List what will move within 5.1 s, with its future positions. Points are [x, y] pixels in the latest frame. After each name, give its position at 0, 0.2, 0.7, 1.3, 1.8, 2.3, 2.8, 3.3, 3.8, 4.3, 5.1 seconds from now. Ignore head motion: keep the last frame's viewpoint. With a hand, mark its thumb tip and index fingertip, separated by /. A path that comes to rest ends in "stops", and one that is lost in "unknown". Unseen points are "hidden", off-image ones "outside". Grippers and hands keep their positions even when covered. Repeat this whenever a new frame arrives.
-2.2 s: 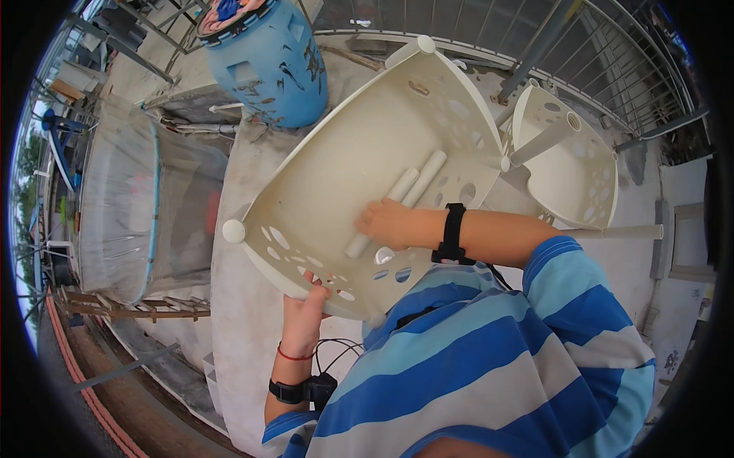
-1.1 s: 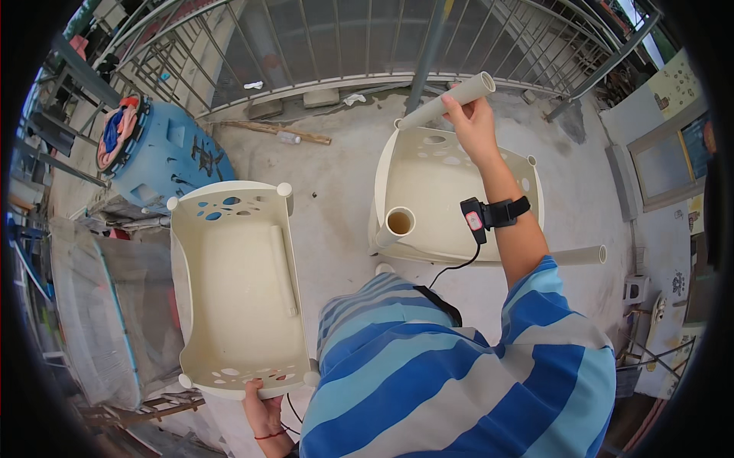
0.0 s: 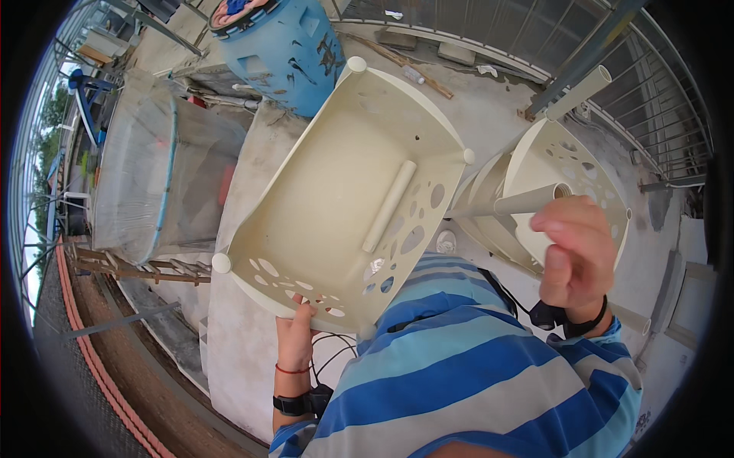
cream perforated plastic basket with capped corners: [338, 195] [346, 188] [330, 199] [197, 197] [215, 196] [254, 206] [255, 212] [255, 213] [245, 209] [253, 219] [275, 254]
cream plastic tube: [390, 206] [397, 203] [348, 198] [632, 236] [650, 248] [660, 241] [655, 225] [656, 211] [654, 218] [669, 216] [651, 51]
left hand: [312, 309]/[313, 288] [304, 300]/[307, 277] [277, 286]/[281, 263] [157, 274]/[143, 259] [160, 304]/[143, 290] [182, 301]/[164, 285] [184, 308]/[164, 292] [188, 301]/[170, 285] [181, 302]/[167, 291] [196, 303]/[179, 293] [228, 338]/[215, 324]
right hand: [549, 245]/[550, 227] [395, 244]/[382, 232] [355, 220]/[363, 198] [658, 241]/[657, 201] [667, 248]/[670, 219] [656, 228]/[646, 233] [647, 214]/[641, 224] [646, 205]/[640, 218] [641, 211]/[641, 222] [658, 201]/[665, 210] unknown

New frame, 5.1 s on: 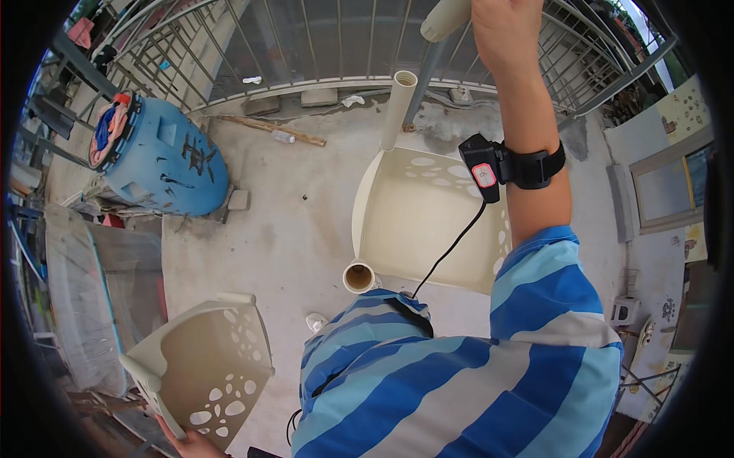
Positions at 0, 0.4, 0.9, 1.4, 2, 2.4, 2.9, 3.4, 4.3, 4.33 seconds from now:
cream plastic tube: [450, 15] [500, 73] [495, 17] [434, 21] [412, 31] [457, 82] [433, 203] [561, 148] [513, 71] [529, 91]
left hand: [201, 443]/[186, 436] [205, 444]/[189, 434] [173, 410]/[155, 398] [180, 418]/[162, 407] [177, 416]/[160, 406] [177, 411]/[161, 401] [166, 395]/[151, 385] [158, 392]/[145, 380] [196, 433]/[190, 431] [194, 428]/[188, 428]
right hand: outside [506, 40]/[474, 21] [460, 31]/[470, 19] [416, 8]/[423, 7] [391, 27]/[402, 22] [433, 75]/[431, 68] [373, 235]/[369, 228] [513, 126]/[517, 96] [524, 54]/[527, 55] [537, 72]/[539, 72]

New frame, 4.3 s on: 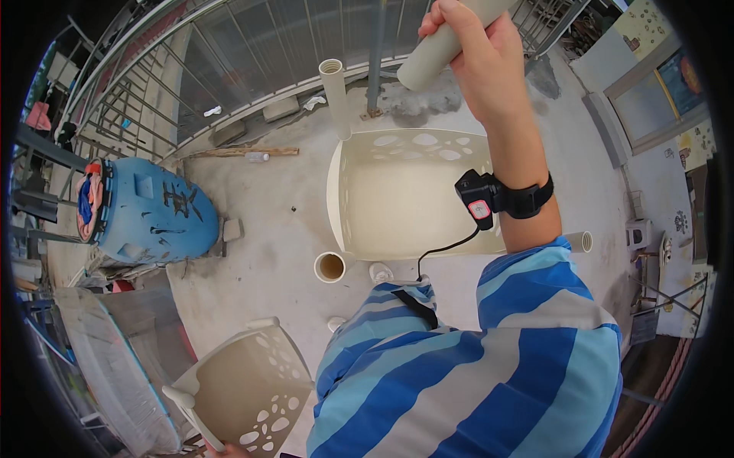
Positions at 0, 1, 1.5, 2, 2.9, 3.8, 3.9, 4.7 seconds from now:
cream perforated plastic basket with capped corners: [247, 389] [239, 354] [264, 369] [250, 355] [229, 354] [287, 373] [291, 374] [302, 380]
cream plastic tube: [453, 37] [643, 229] [679, 230] [644, 221] [526, 231] [636, 241] [648, 245] [652, 225]
left hand: outside [217, 416]/[212, 416] [245, 434]/[241, 438] [215, 401]/[208, 401] [196, 402]/[185, 397] [252, 425]/[243, 425] [258, 422]/[250, 423] [277, 422]/[265, 418]
right hand: [455, 15]/[458, 15] [628, 226]/[627, 226] [659, 216]/[660, 214] [632, 218]/[634, 215] [507, 261]/[512, 241] [624, 237]/[624, 229] [642, 237]/[641, 232] [632, 205]/[627, 217]

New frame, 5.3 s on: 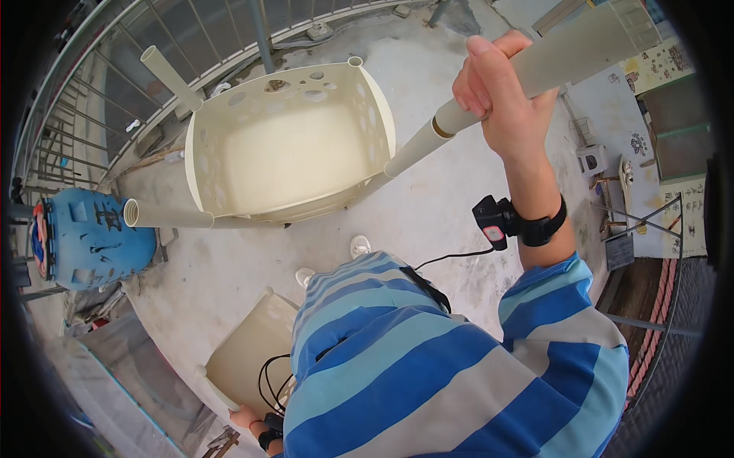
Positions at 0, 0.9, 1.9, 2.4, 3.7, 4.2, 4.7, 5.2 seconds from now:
cream perforated plastic basket with capped corners: [255, 355] [251, 359] [289, 372] [279, 369] [269, 362] [269, 364] [284, 356] [337, 359]
cream plastic tube: [539, 66] [365, 46] [131, 16] outside [397, 30] outside outside [370, 24]
left hand: [240, 404]/[231, 401] [241, 403]/[229, 399] [300, 415]/[299, 418] [289, 413]/[287, 416] [270, 411]/[264, 412] [261, 414]/[252, 412] [282, 408]/[271, 409] [355, 410]/[349, 415]
right hand: [485, 38]/[495, 71] [316, 17]/[335, 59] [111, 28]/[120, 29] outside [403, 21]/[388, 27] outside [406, 6]/[408, 10] [359, 38]/[357, 42]

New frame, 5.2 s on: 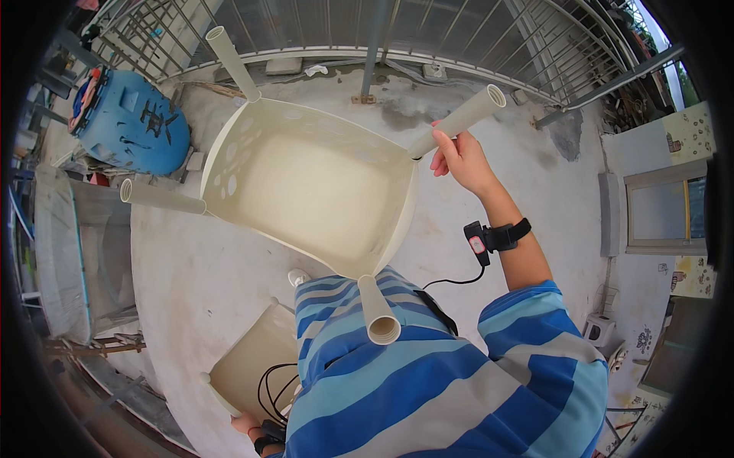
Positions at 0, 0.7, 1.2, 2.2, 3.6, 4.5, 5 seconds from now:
cream perforated plastic basket with capped corners: [255, 364] [267, 380] [258, 379] [257, 372] [267, 369] [46, 254] hidden
cream plastic tube: [458, 121] [435, 129] [439, 133] [445, 137] [438, 130] [399, 180] hidden
left hand: [240, 409]/[233, 409] [265, 428]/[258, 427] [254, 430]/[245, 428] [246, 421]/[237, 420] [255, 417]/[245, 413] [76, 392]/[69, 380] unknown
right hand: [435, 133]/[435, 131] [420, 156]/[426, 147] [423, 98]/[437, 116] [435, 108]/[446, 120] [429, 99]/[440, 111] [595, 193]/[579, 66] [611, 192]/[614, 37]

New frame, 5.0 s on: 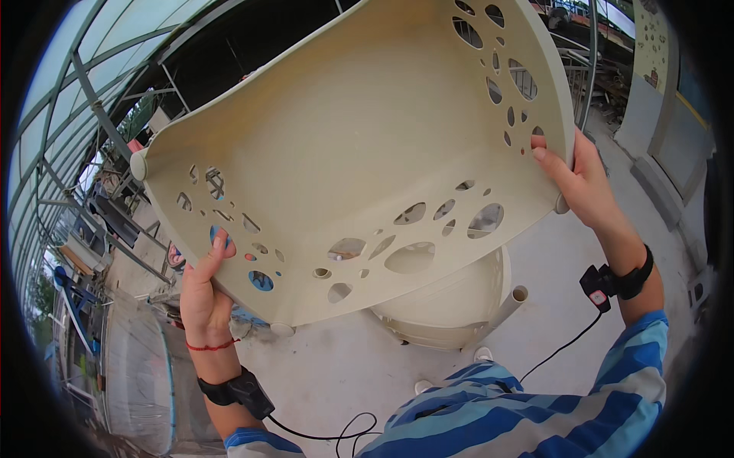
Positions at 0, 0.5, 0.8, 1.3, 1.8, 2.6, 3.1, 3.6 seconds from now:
cream perforated plastic basket with capped corners: [361, 155] [422, 108] [454, 104] [433, 190] [418, 228] [411, 240] [412, 235] [409, 230]
left hand: [215, 239]/[212, 220] [362, 177]/[371, 176] [469, 253]/[472, 215] [257, 159]/[254, 147] [307, 192]/[305, 179] [294, 210]/[285, 196] [294, 220]/[288, 207] [305, 232]/[298, 231]
right hand: [541, 151]/[531, 124] [490, 234]/[514, 162] [569, 143]/[557, 110] [569, 136]/[552, 127] [553, 166]/[545, 153] [551, 159]/[550, 156] [547, 148]/[547, 148] [544, 146]/[542, 139]

